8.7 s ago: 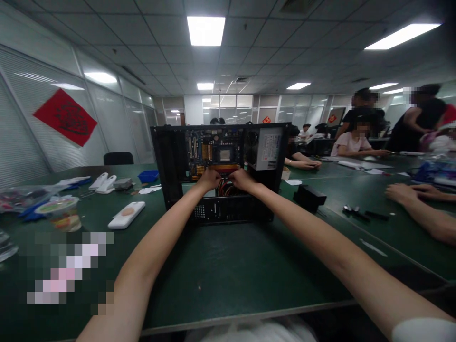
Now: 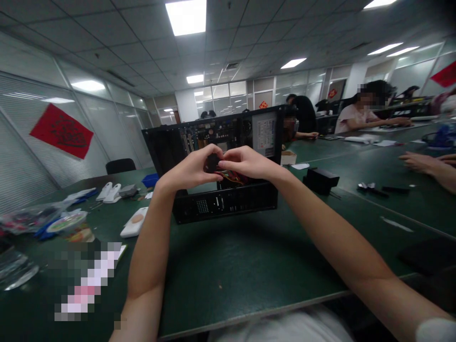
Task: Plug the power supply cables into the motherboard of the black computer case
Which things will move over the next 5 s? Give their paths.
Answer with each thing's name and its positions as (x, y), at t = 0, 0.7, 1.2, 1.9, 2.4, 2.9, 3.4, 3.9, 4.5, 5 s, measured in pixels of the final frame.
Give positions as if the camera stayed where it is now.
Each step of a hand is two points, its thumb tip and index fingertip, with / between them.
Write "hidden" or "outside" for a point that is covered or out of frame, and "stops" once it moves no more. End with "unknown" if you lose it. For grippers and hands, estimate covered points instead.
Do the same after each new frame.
multicolored power supply cable bundle: (225, 172) (226, 170) (227, 171) (233, 172) (232, 165) (228, 166) (227, 175) (225, 179) stops
left hand: (223, 180)/(224, 162) (224, 177)/(227, 154) (223, 175)/(232, 154) (230, 178)/(229, 156) (224, 160)/(224, 154) (219, 159)/(223, 155) (222, 169)/(224, 169) (219, 175)/(223, 173) stops
right hand: (217, 166)/(217, 167) (218, 163)/(216, 170) (217, 174)/(220, 176) (224, 170)/(227, 175) (222, 158)/(226, 161) (231, 152)/(222, 144) (236, 167)/(232, 167) (235, 175)/(233, 173) (235, 175)/(231, 172) (228, 174)/(224, 172)

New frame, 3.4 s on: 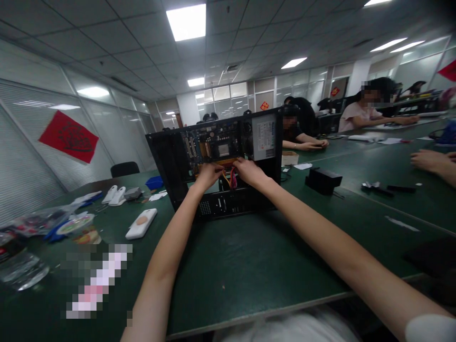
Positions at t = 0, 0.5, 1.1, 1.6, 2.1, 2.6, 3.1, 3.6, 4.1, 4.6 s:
left hand: (224, 171)/(226, 171) (221, 177)/(226, 174) (222, 177)/(222, 176) (222, 177)/(223, 177) (222, 177)/(222, 178) (223, 175)/(224, 175) (223, 175)/(224, 176) (222, 175)/(224, 176) (219, 174)/(221, 176) (222, 180)/(213, 190)
right hand: (238, 169)/(234, 168) (237, 176)/(235, 174) (237, 176)/(233, 174) (230, 175)/(226, 174) (229, 175)/(225, 173) (230, 174)/(226, 173) (234, 173)/(233, 175) (236, 173)/(234, 174) (238, 174)/(242, 175) (262, 192)/(261, 183)

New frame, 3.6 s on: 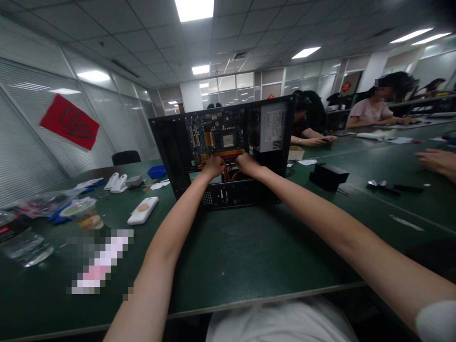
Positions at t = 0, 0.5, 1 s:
left hand: (225, 166)/(226, 167) (221, 165)/(223, 167) (224, 170)/(214, 181)
right hand: (238, 165)/(236, 166) (241, 165)/(245, 166) (264, 184)/(264, 175)

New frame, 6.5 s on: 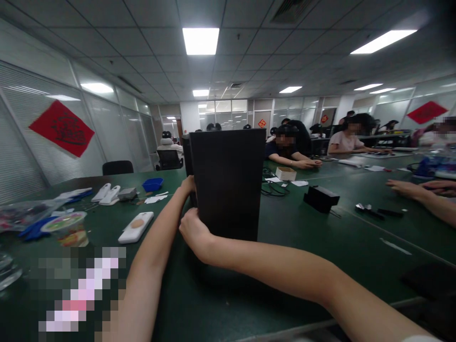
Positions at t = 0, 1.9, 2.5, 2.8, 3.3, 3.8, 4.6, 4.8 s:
black computer case: (223, 188) (233, 171) (236, 176) stops
multicolored power supply cable bundle: hidden (226, 190) (237, 180) (237, 172) (243, 175) (237, 177) (247, 178) (247, 183)
left hand: (204, 190)/(200, 188) (212, 200)/(211, 195) (230, 181)/(227, 179) (235, 186)/(237, 163) (231, 201)/(240, 159) (232, 182)/(237, 160) (241, 182)/(244, 164) (241, 186)/(246, 166)
right hand: (190, 229)/(191, 223) (256, 199)/(267, 198) (239, 189)/(237, 174) (234, 172)/(240, 173) (245, 176)/(250, 180) (237, 181)/(242, 185) (248, 166)/(245, 172) (247, 174)/(240, 169)

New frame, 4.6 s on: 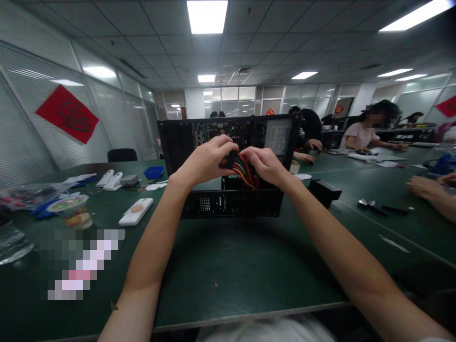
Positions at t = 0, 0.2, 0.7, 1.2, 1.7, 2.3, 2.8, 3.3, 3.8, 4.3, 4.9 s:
multicolored power supply cable bundle: (242, 168) (241, 174) (243, 175) (246, 172) (230, 181) (231, 183) (235, 190) (235, 189) (236, 173) (242, 180) (242, 184)
left hand: (235, 173)/(239, 154) (234, 176)/(240, 156) (238, 177)/(240, 151) (239, 167)/(239, 160) (223, 175)/(229, 170) (222, 185)/(227, 177) (230, 191)/(233, 185) (229, 191)/(232, 185) (228, 162)/(233, 150) (233, 168)/(241, 155) (240, 173)/(242, 163)
right hand: (243, 156)/(240, 162) (242, 164)/(235, 159) (242, 168)/(234, 164) (246, 161)/(243, 157) (241, 184)/(246, 183) (235, 193)/(248, 193) (241, 201)/(254, 200) (242, 201)/(254, 201) (242, 155)/(232, 152) (244, 165)/(237, 164) (245, 169)/(232, 168)

